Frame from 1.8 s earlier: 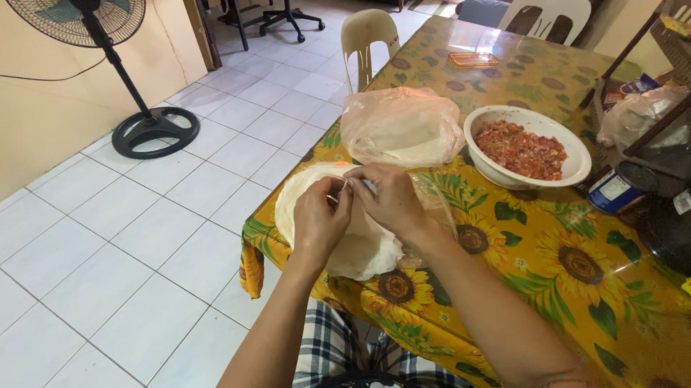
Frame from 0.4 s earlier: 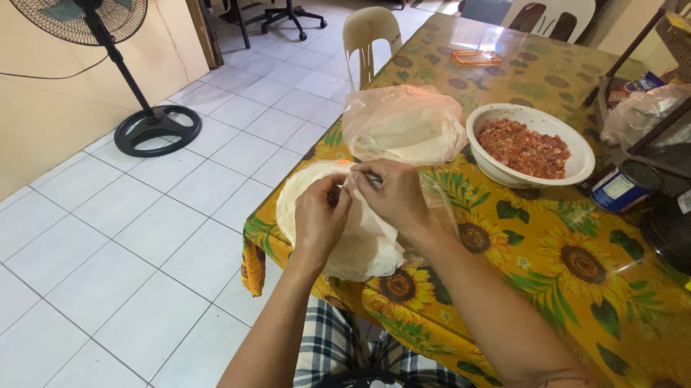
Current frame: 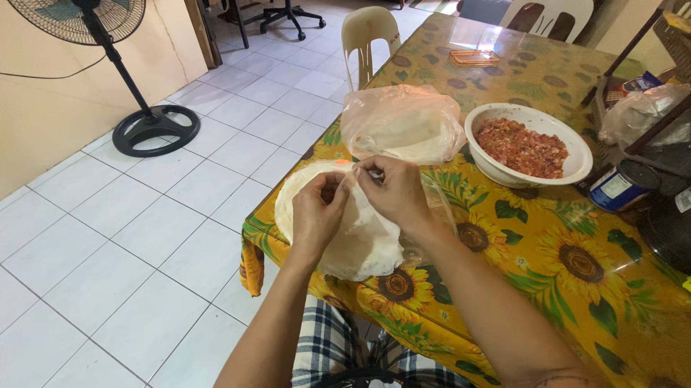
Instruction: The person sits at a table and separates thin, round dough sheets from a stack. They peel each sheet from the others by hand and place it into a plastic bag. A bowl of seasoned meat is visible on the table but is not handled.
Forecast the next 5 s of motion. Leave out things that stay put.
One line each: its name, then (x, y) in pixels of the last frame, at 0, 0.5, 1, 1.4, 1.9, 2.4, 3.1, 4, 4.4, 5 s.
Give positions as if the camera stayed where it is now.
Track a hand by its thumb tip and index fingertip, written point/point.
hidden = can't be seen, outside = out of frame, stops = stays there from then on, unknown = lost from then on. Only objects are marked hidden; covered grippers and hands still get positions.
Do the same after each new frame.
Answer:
thin round dough sheet: (362, 235) (363, 232) (356, 228) (358, 226) (355, 213) (353, 206) (355, 223) (355, 207) (353, 210) (358, 219)
left hand: (347, 182)/(344, 181) (340, 168)/(338, 175) (361, 177)/(356, 172) (361, 171)/(352, 176) (348, 165)/(345, 175) (331, 166)/(331, 178) (355, 162)/(350, 169) (330, 157)/(327, 168) (325, 161)/(323, 171) (353, 165)/(347, 168)
right hand: (359, 172)/(360, 166) (346, 170)/(351, 169) (368, 180)/(373, 186) (369, 171)/(374, 179) (373, 168)/(377, 175) (378, 165)/(380, 176) (362, 162)/(368, 171) (381, 158)/(381, 170) (382, 159)/(382, 169) (364, 161)/(373, 172)

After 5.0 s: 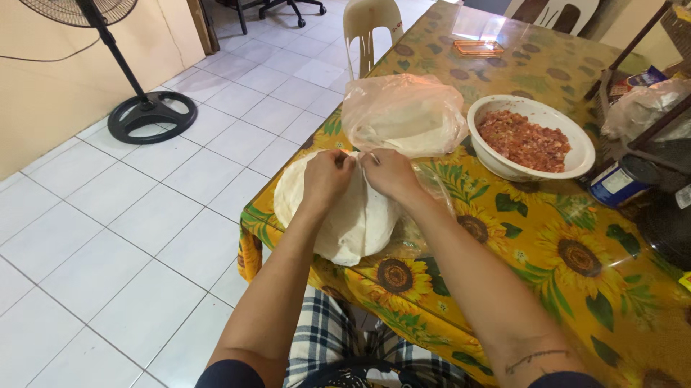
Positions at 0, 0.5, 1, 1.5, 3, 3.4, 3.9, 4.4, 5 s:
thin round dough sheet: (356, 213) (355, 211) (353, 197) (348, 194) (359, 211) (359, 213) (360, 211) (356, 200) (352, 193)
left hand: (352, 159)/(346, 162) (345, 151)/(341, 156) (327, 145)/(324, 152) (318, 142)/(314, 150) (347, 158)/(339, 163) (357, 161)/(354, 161) (352, 161)/(344, 167) (337, 150)/(334, 160) (312, 145)/(310, 154)
right hand: (363, 156)/(372, 167) (370, 145)/(373, 169) (384, 143)/(384, 168) (389, 138)/(383, 163) (367, 167)/(369, 170) (366, 170)/(367, 173) (367, 163)/(367, 168) (378, 145)/(376, 154) (393, 145)/(393, 160)

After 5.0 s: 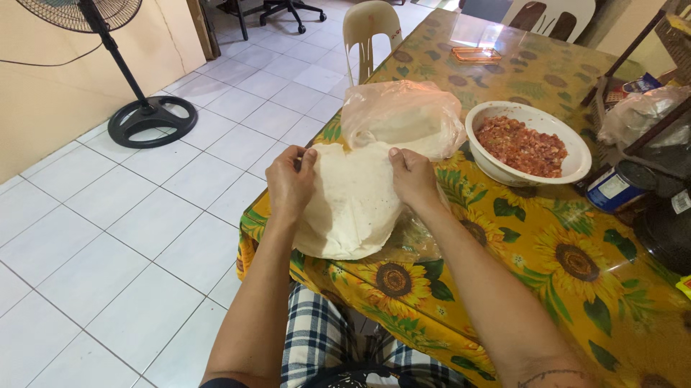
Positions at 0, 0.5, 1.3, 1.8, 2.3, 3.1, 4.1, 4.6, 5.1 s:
thin round dough sheet: (352, 196) (342, 189) (319, 189) (240, 201) (375, 197) (392, 167) (390, 133) hidden hidden
left hand: (312, 149)/(311, 158) (288, 142)/(290, 157) (248, 145)/(248, 155) (228, 123)/(221, 123) (386, 142)/(381, 138) (365, 121)/(396, 93) (358, 114)/(392, 77) (368, 109)/(354, 88) (349, 97)/(359, 114)
right hand: (393, 149)/(393, 164) (399, 148)/(399, 164) (400, 151)/(402, 167) (398, 151)/(390, 161) (397, 147)/(378, 159) (397, 132)/(391, 126) (396, 121)/(390, 109) (404, 116)/(406, 92) (372, 122)/(369, 118)

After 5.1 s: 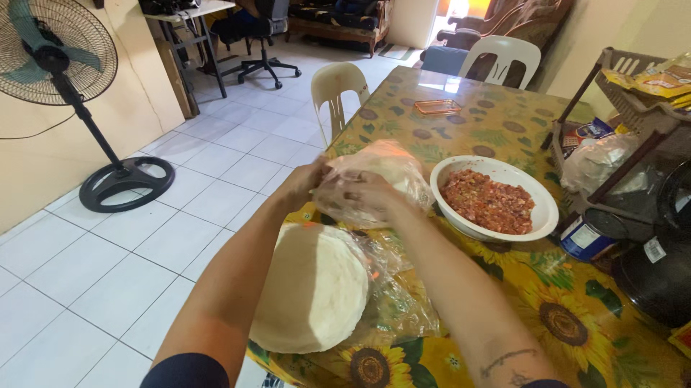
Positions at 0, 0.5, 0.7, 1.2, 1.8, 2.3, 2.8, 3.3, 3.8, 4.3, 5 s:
stack of round dough sheets: (308, 288) (308, 288) (308, 288) (308, 288) (308, 289) (303, 291) (295, 290) (321, 265) (299, 284) (308, 291) (335, 294)
clear plastic wrapper: (399, 291) (399, 291) (399, 291) (399, 291) (406, 289) (396, 319) (395, 327) (379, 354) (391, 338) (395, 345) (412, 345)
left hand: (322, 161)/(333, 176) (326, 168)/(316, 167) (322, 132)/(310, 136) (345, 216)/(360, 208) (301, 237)/(289, 221) (276, 258)/(267, 244) (266, 237)/(271, 221) (266, 191)/(275, 176) (264, 239)/(266, 234) (258, 228)/(272, 234) (280, 278)/(294, 263)
right hand: (346, 186)/(344, 182) (338, 219)/(323, 199) (389, 200)/(376, 197) (407, 184)/(402, 177) (375, 234)/(378, 223) (352, 295)/(358, 240) (350, 306)/(343, 285) (449, 267)/(383, 242) (361, 295)/(350, 281) (377, 294)/(361, 274) (384, 234)/(380, 225)

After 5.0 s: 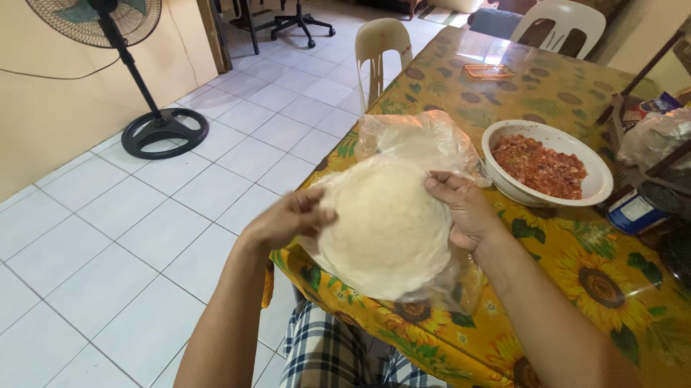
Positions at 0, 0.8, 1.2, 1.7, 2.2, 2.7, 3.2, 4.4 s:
stack of round dough sheets: (383, 226) (359, 223) (358, 224) (345, 220) stops
clear plastic wrapper: (448, 280) (424, 282) (425, 281) (425, 289) stops
left hand: (331, 211)/(341, 201) (364, 165)/(370, 162) (361, 165)/(364, 156) (394, 216)/(383, 222) (392, 219)/(392, 227) (394, 218)/(392, 227) (383, 217)/(383, 226) (385, 221)/(380, 230)
right hand: (429, 181)/(423, 174) (423, 206)/(419, 208) (416, 210)/(410, 210) (403, 211)/(402, 217) (404, 212)/(401, 217) (406, 210)/(399, 215) (402, 215)/(397, 219) (394, 217)/(393, 220)

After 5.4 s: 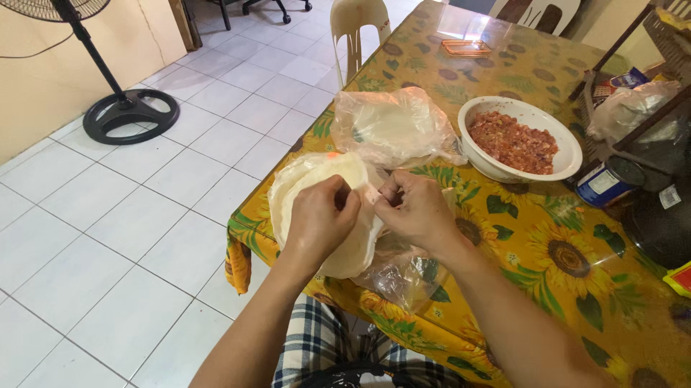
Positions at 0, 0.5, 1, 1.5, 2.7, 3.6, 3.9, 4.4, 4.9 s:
left hand: (357, 195)/(346, 201) (360, 199)/(347, 204) (361, 190)/(351, 195) (358, 193)/(347, 201) (346, 184)/(340, 195) (358, 182)/(350, 190) (349, 181)/(340, 191) (344, 180)/(337, 189) (354, 184)/(344, 192)
right hand: (378, 201)/(389, 200) (374, 196)/(375, 180) (377, 198)/(373, 177) (370, 187)/(367, 172) (364, 182)/(362, 172) (364, 179)/(363, 170) (366, 176)/(366, 170) (368, 176)/(369, 174) (359, 171)/(360, 163)

